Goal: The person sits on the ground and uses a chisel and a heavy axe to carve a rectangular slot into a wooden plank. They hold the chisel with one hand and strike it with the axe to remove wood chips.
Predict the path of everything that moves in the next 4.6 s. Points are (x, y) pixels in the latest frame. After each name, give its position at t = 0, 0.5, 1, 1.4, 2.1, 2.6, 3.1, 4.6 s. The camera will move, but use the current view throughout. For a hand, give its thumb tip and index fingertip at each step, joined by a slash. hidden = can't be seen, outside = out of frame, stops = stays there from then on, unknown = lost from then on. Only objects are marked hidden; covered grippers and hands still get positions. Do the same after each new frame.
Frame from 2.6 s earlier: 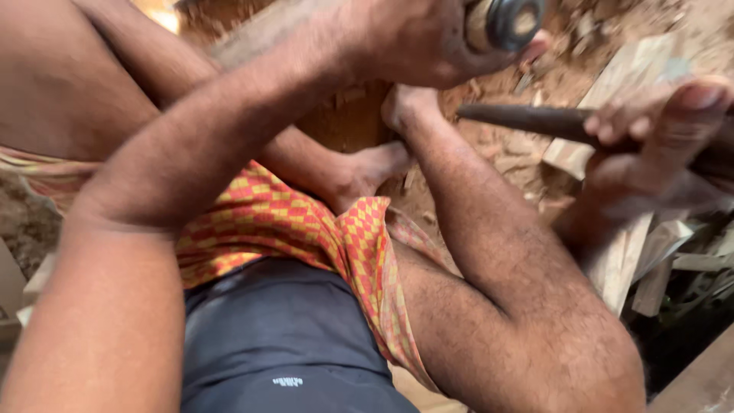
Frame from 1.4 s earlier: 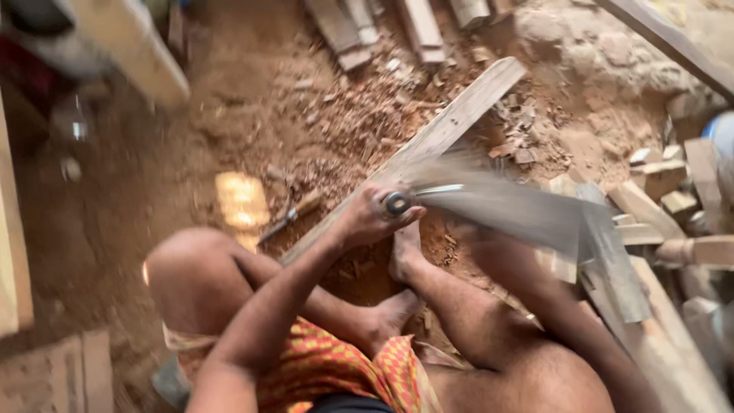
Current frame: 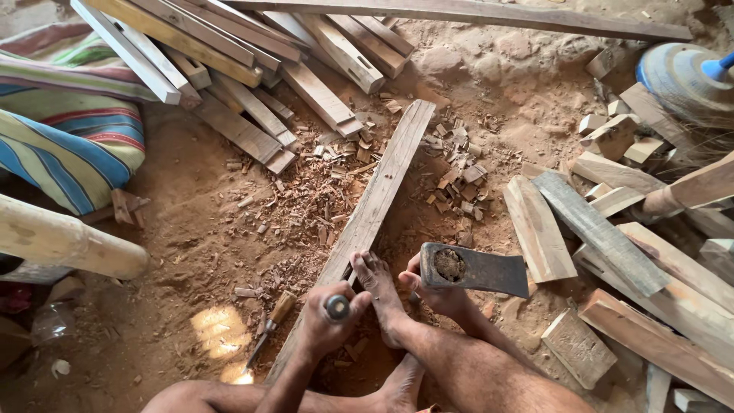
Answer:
heavy iron axe with dark handle: (468, 270) (468, 268) (471, 267) (473, 266) (476, 266) (479, 267) (484, 266) (485, 267)
right hand: (403, 275)/(410, 275) (403, 276)/(410, 274) (405, 276)/(411, 273) (408, 275)/(415, 271) (410, 276)/(416, 272) (415, 276)/(423, 274) (358, 270)/(362, 252) (360, 272)/(358, 251)

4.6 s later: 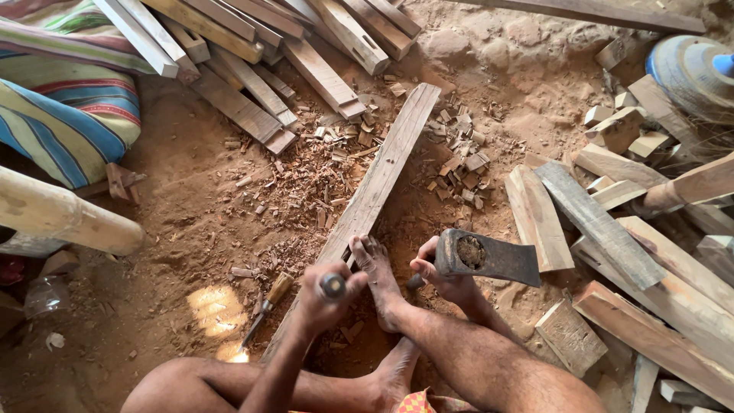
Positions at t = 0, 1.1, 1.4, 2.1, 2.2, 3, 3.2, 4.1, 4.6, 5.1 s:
chisel with metal-capped handle and orange band: (331, 285) (335, 293) (332, 291) (323, 267) (320, 254) (331, 274) (330, 275) (362, 294) (363, 275) hidden
heavy iron axe with dark handle: (484, 256) (482, 257) (482, 257) (515, 249) (520, 248) (483, 260) (497, 257) (496, 258) (479, 236) (426, 251)
left hand: (360, 272)/(344, 286) (361, 279)/(345, 293) (364, 282)/(348, 292) (365, 275)/(349, 260) (364, 258)/(352, 262) (361, 270)/(346, 279) (361, 270)/(348, 279) (381, 295)/(361, 297) (382, 278)/(370, 281) (379, 274)/(369, 265)
right hand: (358, 256)/(356, 235) (358, 262)/(358, 236) (361, 274)/(353, 236) (364, 263)/(358, 245) (363, 270)/(358, 253) (388, 266)/(400, 257) (437, 267)/(446, 257) (415, 276)/(421, 259) (436, 273)/(442, 273) (433, 267)/(433, 261)

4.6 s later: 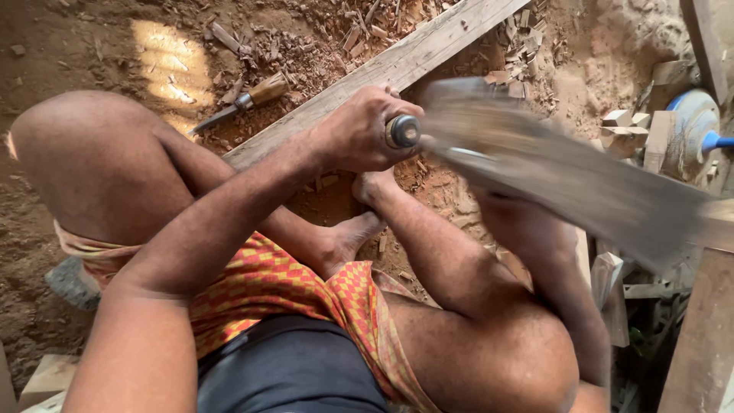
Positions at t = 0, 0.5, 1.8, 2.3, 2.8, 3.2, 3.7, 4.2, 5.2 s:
chisel with metal-capped handle and orange band: (401, 132) hidden (354, 81) (355, 89) (362, 96) (388, 139) hidden hidden (371, 157)
heavy iron axe with dark handle: (550, 166) (485, 148) (570, 200) (548, 202) (540, 197) (513, 201) (453, 150) (450, 124) (508, 172)
left hand: (423, 149)/(403, 143) (417, 141)/(408, 125) (401, 105)/(369, 108) (404, 108)/(363, 114) (413, 110)/(371, 119) (421, 150)/(396, 144) (413, 146)/(419, 124) (425, 130)/(421, 113) (400, 161)/(407, 153)
right hand: (475, 175)/(479, 179) (481, 168)/(484, 163) (469, 173)/(483, 172) (450, 182)/(456, 180) (446, 184)/(451, 174) (444, 190)/(448, 183) (441, 189)/(450, 183) (441, 165)/(453, 164) (443, 144)/(460, 140)

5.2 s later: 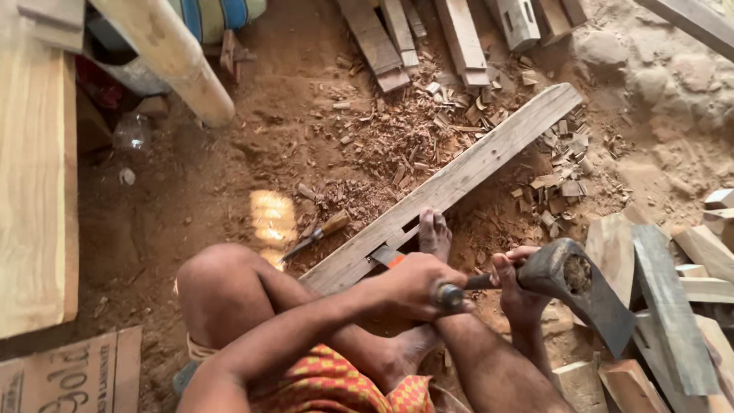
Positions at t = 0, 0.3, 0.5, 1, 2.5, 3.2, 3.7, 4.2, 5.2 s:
chisel with metal-capped handle and orange band: (422, 279) (423, 273) (407, 212) (435, 284) (412, 232) (401, 232) (429, 243) (424, 240) (424, 229)
heavy iron axe with dark handle: (573, 285) (561, 278) (562, 278) (571, 282) (620, 318) (611, 311) (599, 300) (509, 241) (473, 251)
left hand: (449, 281)/(454, 274) (437, 274)/(442, 261) (431, 265)/(444, 252) (463, 290)/(445, 274) (448, 238)/(415, 238) (439, 241)/(408, 242) (460, 255)/(428, 248) (446, 251)/(450, 228) (441, 244)/(437, 235)
right hand: (497, 260)/(513, 255) (488, 255)/(501, 252) (488, 255)/(498, 252) (497, 254)/(511, 251) (535, 287)/(558, 285) (529, 283)/(550, 279) (533, 278)/(552, 272) (470, 272)/(483, 259) (478, 272)/(487, 267)

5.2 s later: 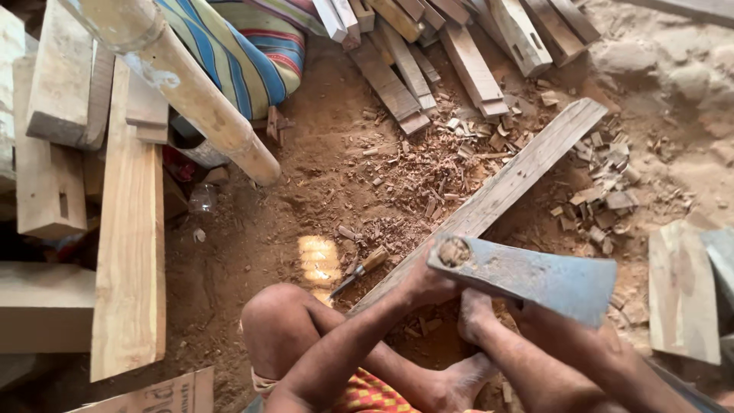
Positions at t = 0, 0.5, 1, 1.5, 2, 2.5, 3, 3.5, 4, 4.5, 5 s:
chisel with metal-capped handle and orange band: (463, 257) (464, 252) (449, 240) (431, 284) (448, 305) (453, 312) (439, 284) (435, 262) (445, 276) (360, 278) (368, 290)
heavy iron axe with dark handle: (516, 275) (575, 231) (541, 288) (581, 289) (601, 284) (612, 300) (633, 308) outside outside (733, 329) (712, 335)
left hand: (481, 272)/(476, 263) (486, 264)/(479, 254) (473, 259)/(461, 259) (451, 263)/(432, 279) (461, 283)/(449, 292) (472, 319)/(467, 312) (467, 296)/(458, 288) (472, 267)/(442, 271) (473, 277)/(460, 271) (426, 279)/(423, 247) (430, 293)/(433, 284)
right hand: (525, 297)/(534, 291) (540, 248)/(552, 248) (506, 261)/(517, 265) (516, 271)/(527, 272) (528, 270)/(540, 274) (529, 276)/(543, 273) (499, 259)/(504, 246) (463, 278)/(456, 276) (462, 271)/(456, 270) (455, 283)/(474, 244) (460, 266)/(477, 240)

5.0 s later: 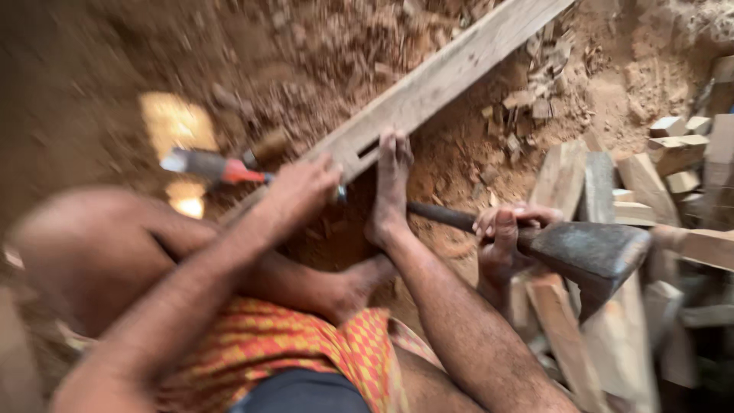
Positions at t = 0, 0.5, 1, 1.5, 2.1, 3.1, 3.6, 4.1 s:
chisel with metal-capped handle and orange band: (250, 176) (245, 143) (327, 144) (357, 176) (377, 190) (375, 192) (362, 214) (347, 238)
heavy iron axe with dark handle: (583, 252) (529, 234) (543, 242) (626, 278) (642, 281) (494, 194) (469, 201) (563, 261)
left hand: (330, 184)/(336, 175) (312, 126)/(307, 121) (358, 151)/(322, 141) (408, 189)/(361, 187) (416, 200)/(372, 195) (423, 208)/(410, 189) (407, 193)/(395, 178) (410, 246)/(408, 223)
right hand: (372, 159)/(395, 128) (384, 143)/(386, 130) (380, 151)/(377, 139) (534, 224)/(557, 223) (532, 228)/(554, 226) (458, 222)/(462, 205) (478, 212)/(481, 205) (479, 211)/(508, 211)

